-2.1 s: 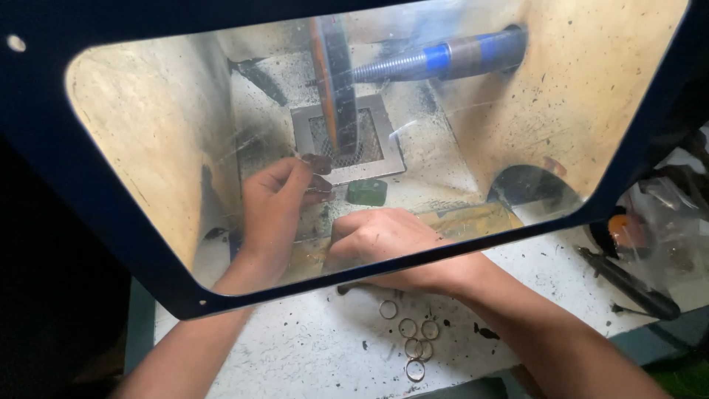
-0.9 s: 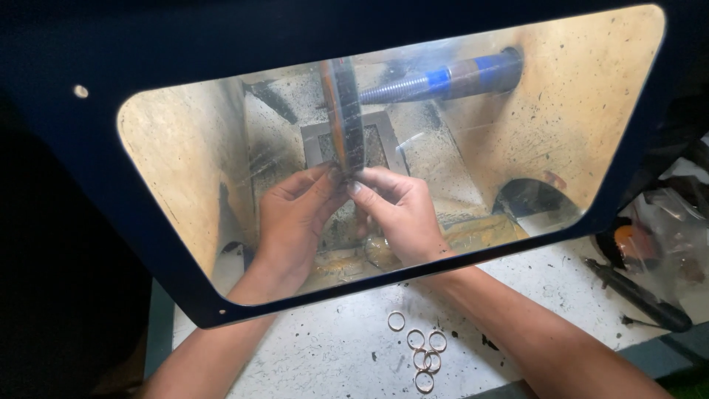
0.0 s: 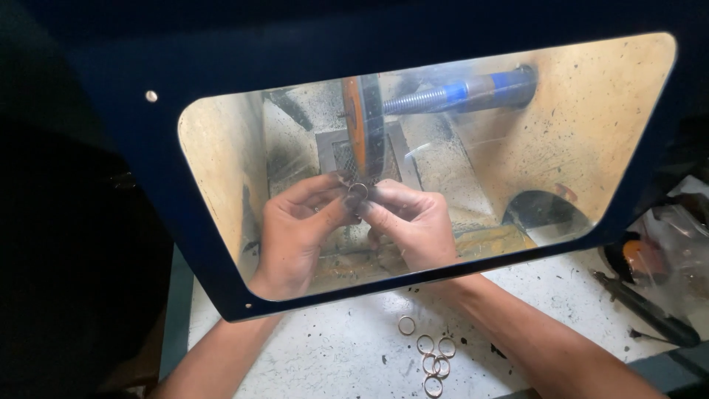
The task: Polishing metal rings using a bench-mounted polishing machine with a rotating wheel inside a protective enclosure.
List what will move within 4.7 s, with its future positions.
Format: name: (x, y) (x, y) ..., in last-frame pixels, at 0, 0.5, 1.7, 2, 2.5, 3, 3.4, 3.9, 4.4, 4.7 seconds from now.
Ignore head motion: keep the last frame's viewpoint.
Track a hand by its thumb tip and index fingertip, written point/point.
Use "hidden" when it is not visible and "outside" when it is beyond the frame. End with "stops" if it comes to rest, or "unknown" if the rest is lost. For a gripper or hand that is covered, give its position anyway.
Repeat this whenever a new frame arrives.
left hand: (356, 196)/(348, 174) (363, 194)/(358, 184) (363, 187)/(355, 189) (358, 182)/(351, 181) (361, 192)/(352, 194) (363, 183)/(358, 177) (363, 187)/(354, 192) (363, 192)/(357, 181) (359, 184)/(351, 182) (358, 192)/(354, 193)
right hand: (354, 208)/(348, 190) (366, 201)/(361, 186) (370, 186)/(361, 179) (360, 189)/(355, 176) (362, 195)/(357, 183) (359, 193)/(355, 183) (370, 189)/(361, 185) (364, 201)/(357, 191) (361, 191)/(353, 184) (363, 194)/(356, 187)

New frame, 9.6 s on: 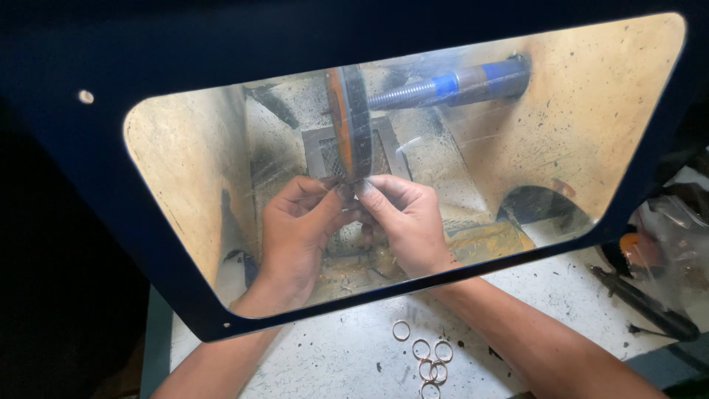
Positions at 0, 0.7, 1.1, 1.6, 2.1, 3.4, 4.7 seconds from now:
left hand: (347, 190)/(337, 193) (345, 191)/(337, 190) (346, 187)/(335, 190) (347, 188)/(340, 191) (345, 188)/(341, 187) (346, 185)/(337, 187) (347, 194)/(355, 205)

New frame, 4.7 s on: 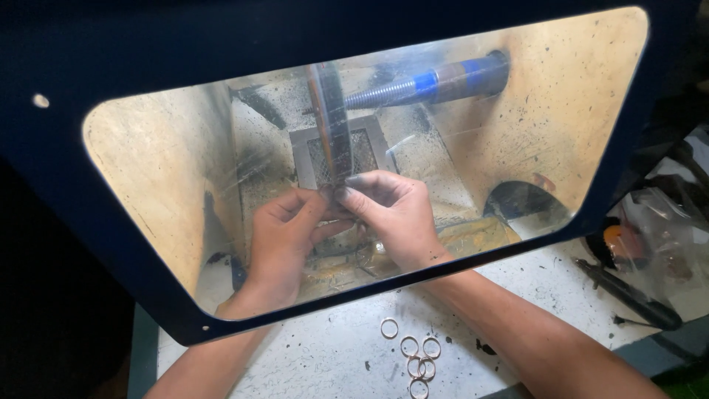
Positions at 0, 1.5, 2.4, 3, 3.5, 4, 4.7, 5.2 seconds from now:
left hand: (331, 194)/(340, 204) (327, 184)/(326, 183) (328, 188)/(325, 191) (325, 187)/(326, 188) (326, 189)/(324, 183) (332, 191)/(327, 182) (328, 187)/(325, 184) (325, 193)/(324, 190)

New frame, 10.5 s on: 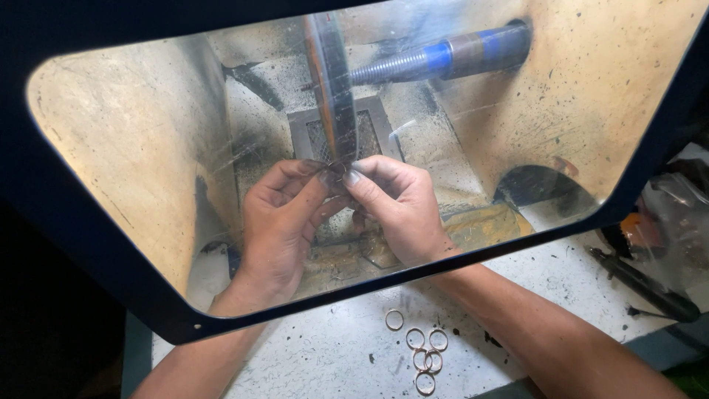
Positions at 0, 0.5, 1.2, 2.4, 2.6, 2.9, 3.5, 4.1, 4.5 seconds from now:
thin metal ring: (338, 176) (338, 177) (345, 176) (338, 180) (337, 181) (344, 185) (325, 183) (312, 180) (311, 178)
green polishing compound block: hidden hidden hidden hidden hidden hidden (362, 200) (349, 179) (346, 178)
left hand: (330, 176)/(323, 168) (331, 175)/(324, 167) (338, 174)/(327, 163) (336, 181)/(324, 170) (341, 195)/(319, 160) (347, 204)/(321, 161) (332, 190)/(317, 165) (311, 184)/(299, 160) (313, 182)/(297, 157)
right hand: (347, 174)/(333, 179) (348, 176)/(334, 180) (352, 169)/(335, 173) (346, 177)/(332, 176) (348, 187)/(334, 184) (353, 191)/(337, 181) (366, 191)/(355, 171) (343, 190)/(362, 141) (342, 190)/(368, 134)

